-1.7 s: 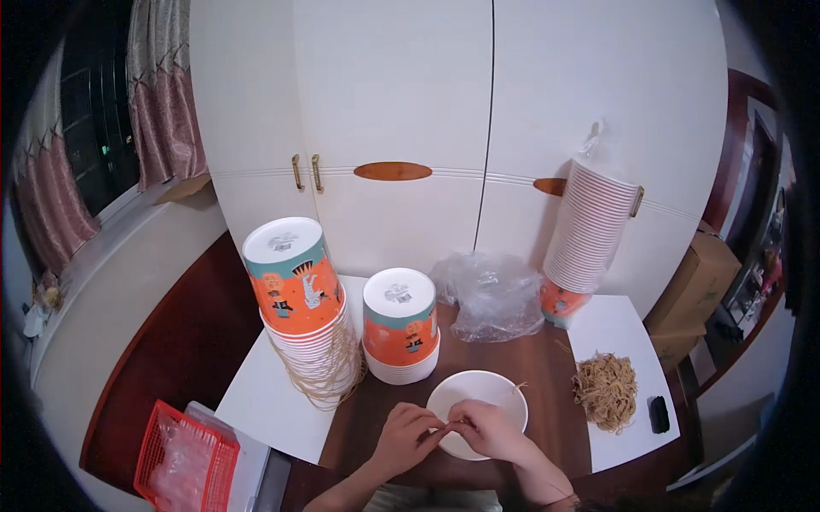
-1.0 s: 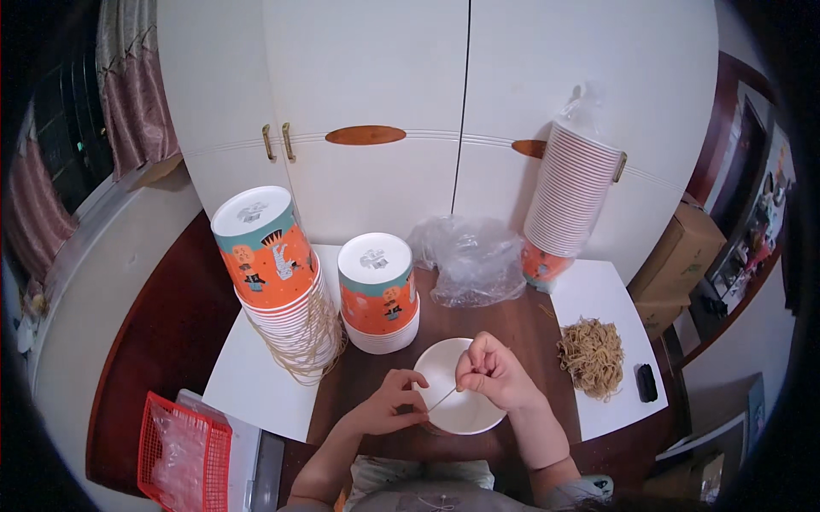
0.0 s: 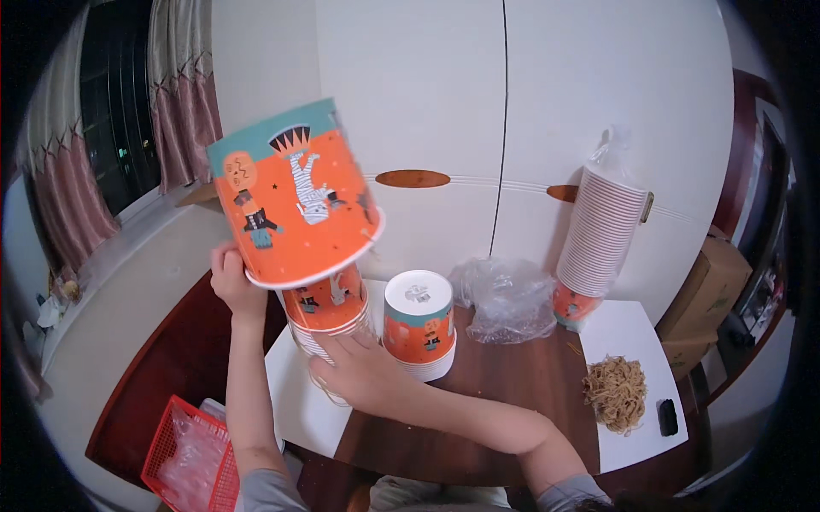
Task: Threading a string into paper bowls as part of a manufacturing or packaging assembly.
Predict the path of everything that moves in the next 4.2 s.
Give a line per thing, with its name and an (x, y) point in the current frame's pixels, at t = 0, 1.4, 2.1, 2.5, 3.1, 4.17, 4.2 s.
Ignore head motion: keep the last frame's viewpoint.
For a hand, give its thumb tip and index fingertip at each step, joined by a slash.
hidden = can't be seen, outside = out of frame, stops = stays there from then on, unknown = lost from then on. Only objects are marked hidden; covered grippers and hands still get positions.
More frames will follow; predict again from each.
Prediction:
orange and teal paper bowl: (297, 195) (316, 269) stops
orange and teal paper bowl: (418, 316) (419, 316) (495, 332) (491, 392) (497, 417) stops
left hand: (259, 251)/(247, 254) (386, 400)/(380, 381) (419, 387)/(405, 355) (433, 396)/(439, 367) (434, 441)/(439, 417) (496, 395)/(499, 375) (494, 393)/(497, 373)
right hand: (332, 375)/(323, 364) (428, 319)/(432, 313) (562, 310)/(555, 315) (524, 384)/(515, 385) (598, 396)/(599, 392) (508, 376)/(507, 373) (505, 377)/(504, 374)

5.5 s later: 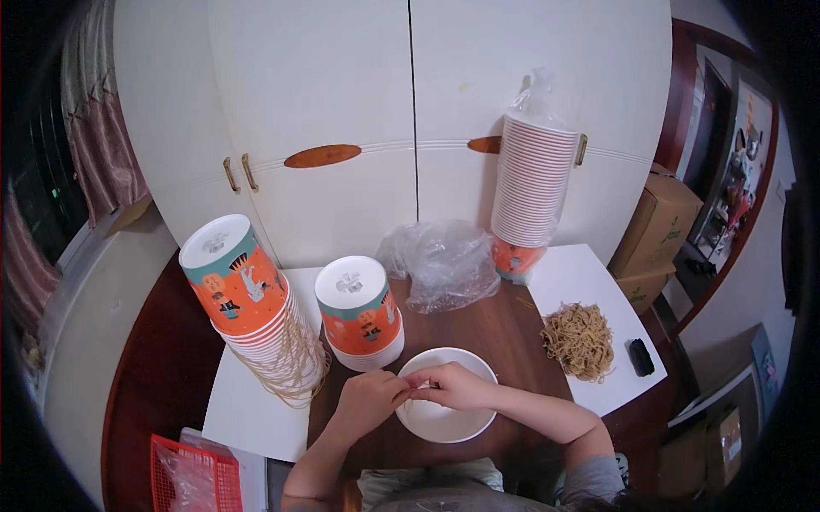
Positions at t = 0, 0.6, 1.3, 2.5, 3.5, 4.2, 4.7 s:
orange and teal paper bowl: (446, 396) (445, 396) (445, 395) (447, 397) (464, 396) stops
tan twine string: (407, 396) (423, 386) (422, 385) (410, 372) (411, 393) stops
left hand: (408, 394)/(402, 389) (391, 378)/(397, 368) (394, 382)/(400, 373) (396, 376)/(399, 371) (403, 399)/(405, 395) (407, 403)/(394, 389) (401, 405)/(390, 396)
right hand: (413, 395)/(405, 384) (415, 382)/(416, 380) (412, 378)/(415, 377) (416, 371)/(414, 372) (421, 410)/(420, 405) (411, 402)/(402, 387) (414, 396)/(409, 383)

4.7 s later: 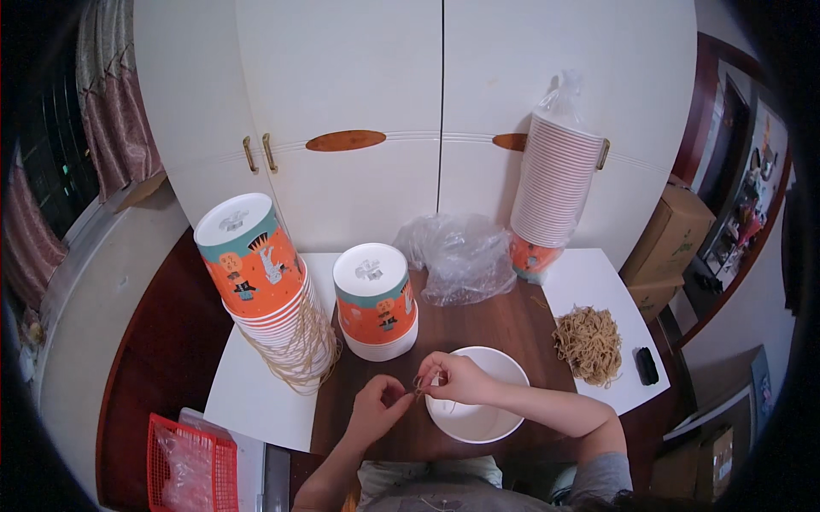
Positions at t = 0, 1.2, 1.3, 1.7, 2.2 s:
left hand: (413, 397)/(401, 388) (417, 398)/(413, 389) stops

